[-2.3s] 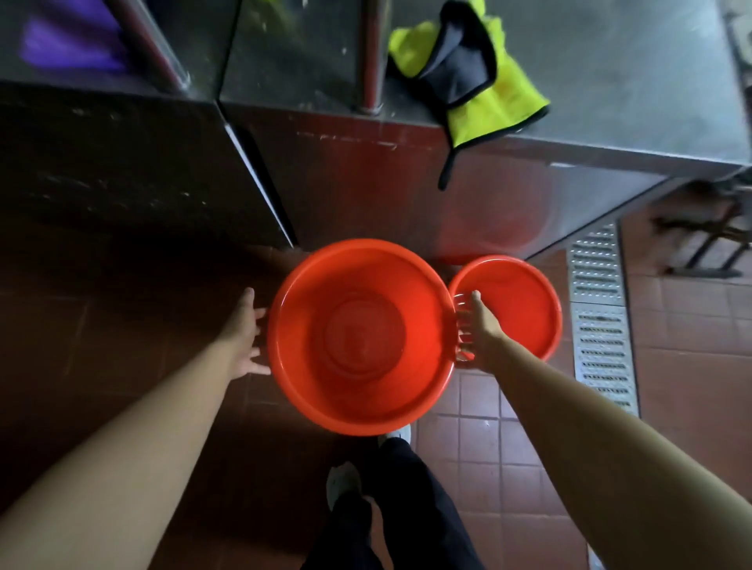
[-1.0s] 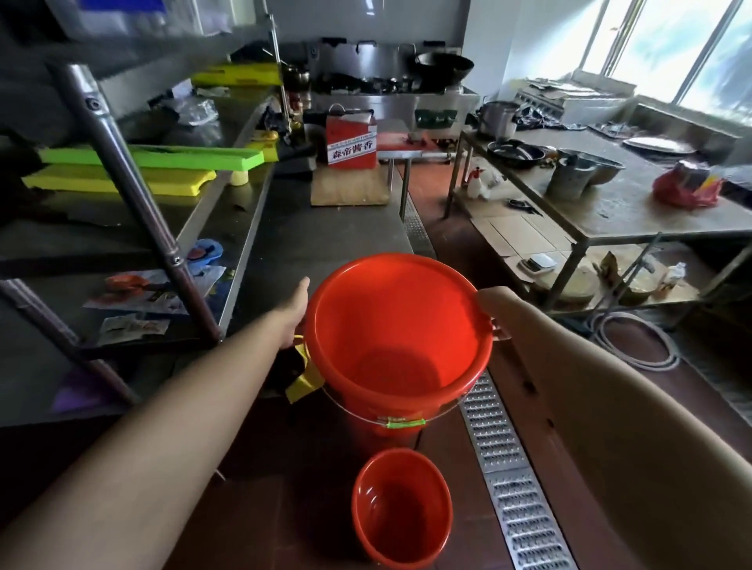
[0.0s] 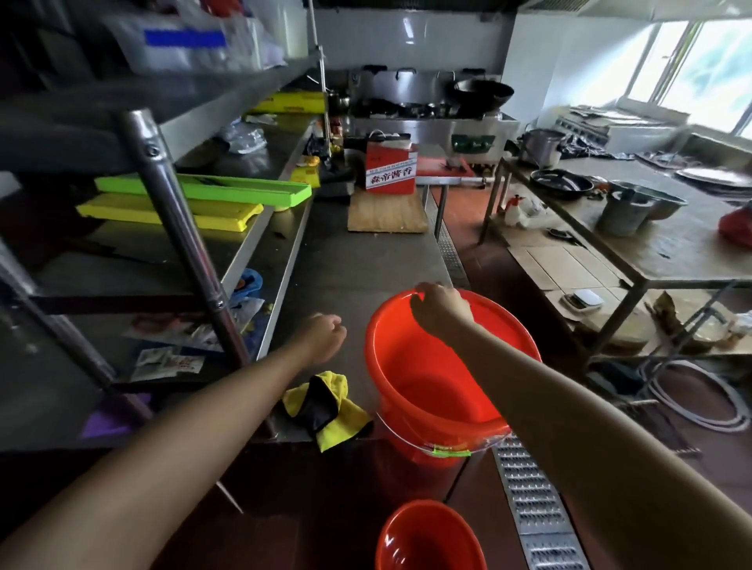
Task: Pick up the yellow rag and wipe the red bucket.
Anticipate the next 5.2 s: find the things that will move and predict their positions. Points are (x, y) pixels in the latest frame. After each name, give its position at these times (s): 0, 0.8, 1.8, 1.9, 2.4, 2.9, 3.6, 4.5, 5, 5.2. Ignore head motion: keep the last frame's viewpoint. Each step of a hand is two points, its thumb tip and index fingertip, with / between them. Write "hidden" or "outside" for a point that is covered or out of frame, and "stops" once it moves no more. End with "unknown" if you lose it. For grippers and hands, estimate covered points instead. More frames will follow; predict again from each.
yellow and black rag: (325, 409) (316, 401) (324, 436) (325, 448) outside outside outside outside outside outside
left hand: (341, 327)/(337, 319) (282, 431)/(287, 425) (304, 437)/(304, 437) (304, 453)/(307, 449) (410, 563)/(406, 563) outside outside outside outside outside/(449, 568)
right hand: (417, 296)/(416, 294) (328, 406)/(330, 407) (329, 440)/(326, 433) (336, 450)/(332, 441) outside/(430, 528) outside outside outside outside outside/(534, 569)

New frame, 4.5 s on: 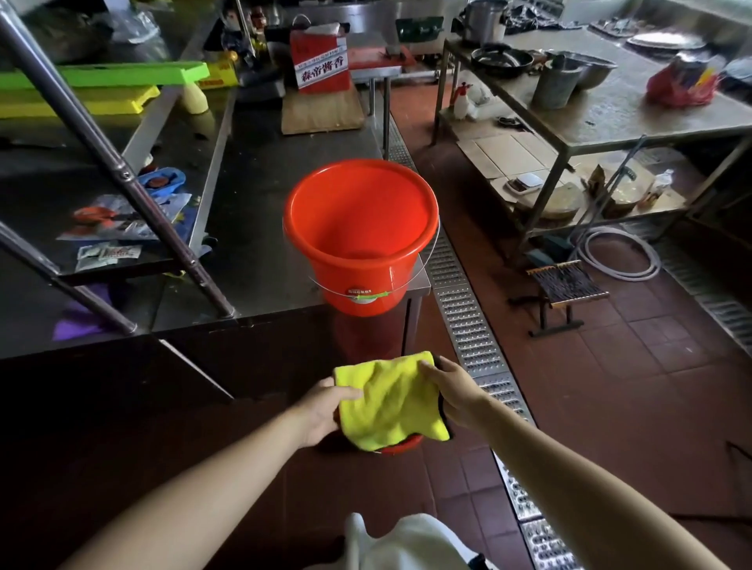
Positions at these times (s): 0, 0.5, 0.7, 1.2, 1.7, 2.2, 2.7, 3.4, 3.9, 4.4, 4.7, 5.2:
yellow and black rag: (390, 402) (393, 391) (391, 367) (393, 250) (365, 233) (391, 254) (393, 261) (385, 261) (386, 261) (390, 256) (406, 251) (411, 252)
left hand: (366, 396)/(367, 385) (372, 407)/(372, 371) (353, 366)/(358, 352) (331, 269)/(331, 238) (341, 265)/(340, 252) (342, 264)/(342, 248) (332, 275)/(337, 258) (330, 271)/(330, 261) (347, 270)/(348, 264) (355, 269)/(350, 252) (322, 273)/(324, 263) (329, 269)/(334, 261)
right hand: (419, 366)/(413, 368) (420, 405)/(418, 362) (417, 368)/(423, 346) (414, 233)/(412, 222) (383, 232)/(378, 213) (354, 274)/(357, 237) (367, 283)/(362, 249) (363, 284)/(369, 255) (365, 282)/(366, 250) (377, 276)/(373, 248) (407, 274)/(397, 251) (411, 276)/(400, 248)

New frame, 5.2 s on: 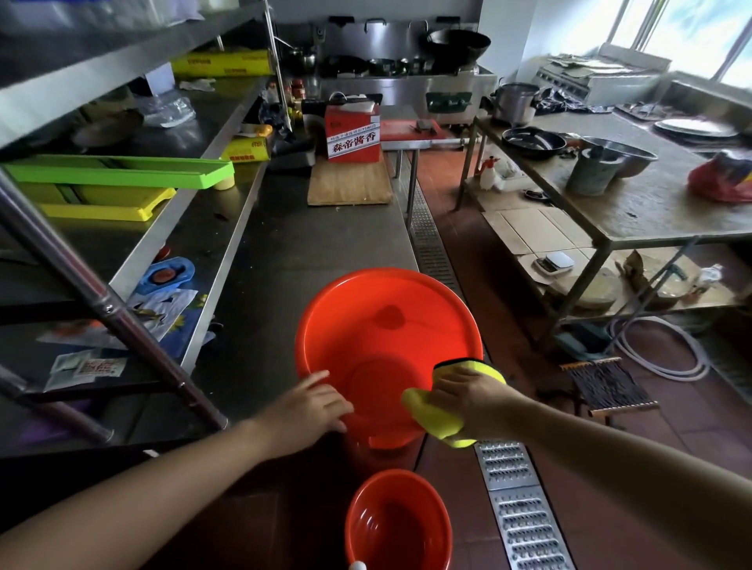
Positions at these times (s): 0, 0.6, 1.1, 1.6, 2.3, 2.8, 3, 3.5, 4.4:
large red bucket: (388, 353) (386, 345) (385, 335) (391, 330) (400, 337) (410, 368) (414, 379) (421, 405) (434, 420)
yellow and black rag: (447, 404) (436, 402) (418, 391) (419, 387) (442, 424) (446, 464) (456, 458) (454, 484) (439, 471)
left hand: (343, 426)/(350, 411) (323, 400)/(332, 387) (346, 398)/(350, 380) (362, 389)/(365, 371) (380, 436)/(361, 404) (396, 498)/(365, 480) (409, 527)/(375, 497) (419, 523)/(388, 467) (381, 525)/(371, 493)
right hand: (446, 439)/(433, 397) (429, 430)/(423, 386) (414, 418)/(407, 374) (407, 408)/(401, 363) (417, 437)/(408, 401) (413, 495)/(409, 443) (468, 546)/(439, 484) (435, 534)/(420, 484) (418, 488)/(414, 457)

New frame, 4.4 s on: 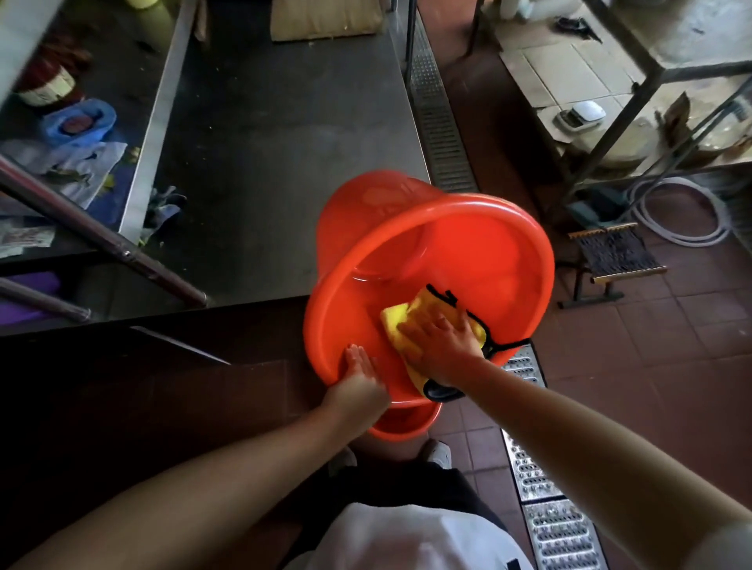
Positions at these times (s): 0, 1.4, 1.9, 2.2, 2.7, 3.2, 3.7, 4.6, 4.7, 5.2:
large red bucket: (423, 282) (422, 277) (413, 270) (423, 273) (430, 270) (413, 260) (418, 263) (422, 254) (422, 257) (386, 235)
yellow and black rag: (428, 333) (399, 315) (394, 300) (400, 297) (400, 293) (420, 346) (398, 304) (415, 348) (412, 345) (423, 313)
left hand: (365, 382)/(355, 354) (346, 404)/(345, 370) (374, 377)/(374, 341) (364, 375)/(364, 351) (347, 388)/(348, 364) (390, 376)/(376, 344) (354, 389)/(351, 357) (367, 359)/(362, 350) (361, 357)/(355, 342) (328, 337)/(331, 284)
right hand: (405, 348)/(402, 321) (390, 328)/(383, 306) (382, 305)/(385, 289) (382, 305)/(380, 296) (392, 306)/(383, 286) (398, 364)/(395, 324) (380, 309)/(377, 292) (393, 394)/(393, 331) (401, 398)/(393, 333) (433, 337)/(423, 330)

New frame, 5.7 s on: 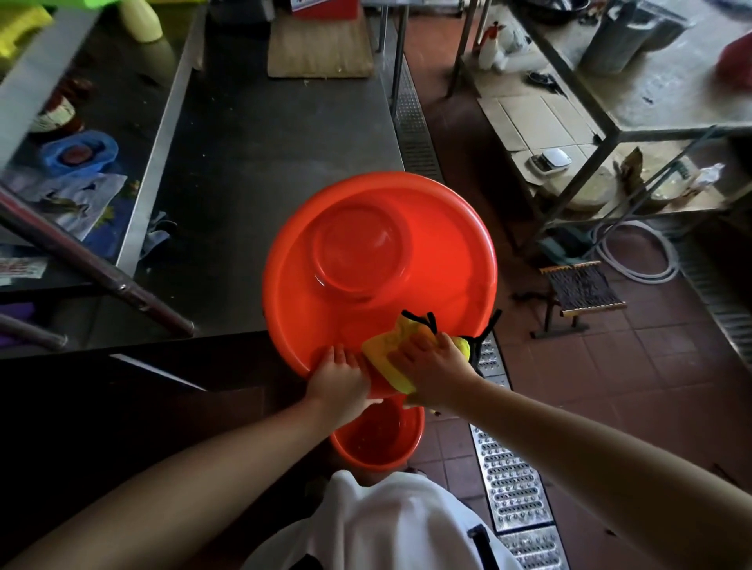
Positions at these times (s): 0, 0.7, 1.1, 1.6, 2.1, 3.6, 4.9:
large red bucket: (380, 280) (393, 295) (404, 294) (405, 296) (406, 298) (392, 304) (393, 283)
yellow and black rag: (411, 353) (404, 361) (412, 343) (405, 338) (393, 332) (404, 376) (404, 364)
left hand: (379, 397)/(354, 354) (370, 410)/(345, 366) (373, 406)/(352, 364) (371, 403)/(349, 359) (333, 425)/(326, 397) (353, 414)/(339, 368) (365, 413)/(339, 392)
right hand: (404, 401)/(394, 354) (373, 374)/(376, 342) (388, 357)/(390, 330) (382, 349)/(385, 330) (372, 340)/(375, 328) (382, 389)/(377, 359) (373, 384)/(381, 348)

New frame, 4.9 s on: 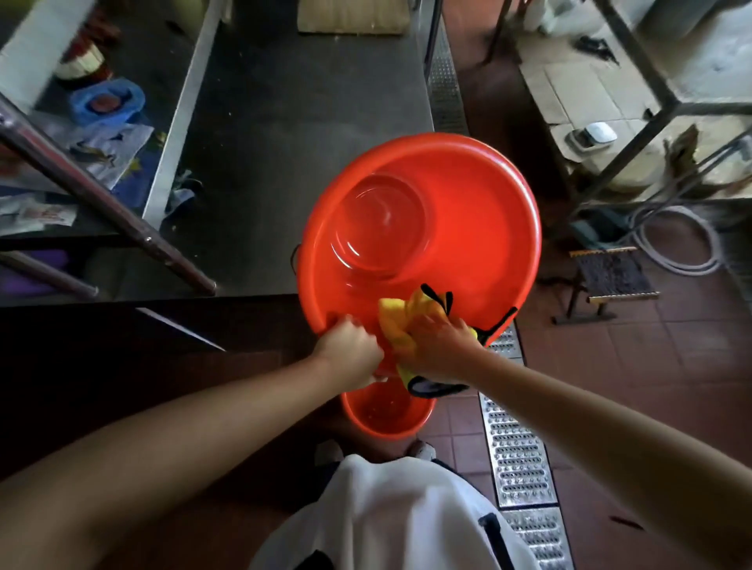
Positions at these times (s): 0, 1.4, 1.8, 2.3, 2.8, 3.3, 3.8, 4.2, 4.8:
large red bucket: (418, 251) (410, 248) (418, 261) (421, 259) (428, 259) (429, 256) (434, 258) (429, 259) (436, 261)
yellow and black rag: (424, 335) (421, 328) (437, 315) (430, 306) (418, 301) (400, 294) (408, 284) (420, 318) (412, 309)
left hand: (381, 380)/(356, 358) (388, 360)/(363, 315) (389, 379)/(363, 337) (381, 369)/(364, 337) (364, 360)/(359, 336) (351, 384)/(348, 349) (359, 368)/(345, 334) (364, 375)/(348, 345) (347, 359)/(341, 337)
right hand: (391, 352)/(401, 318) (388, 350)/(387, 317) (412, 329)/(413, 304) (406, 325)/(404, 299) (392, 313)/(396, 290) (380, 303)/(380, 291) (392, 291)/(392, 282) (403, 329)/(397, 302) (388, 311)/(391, 295)

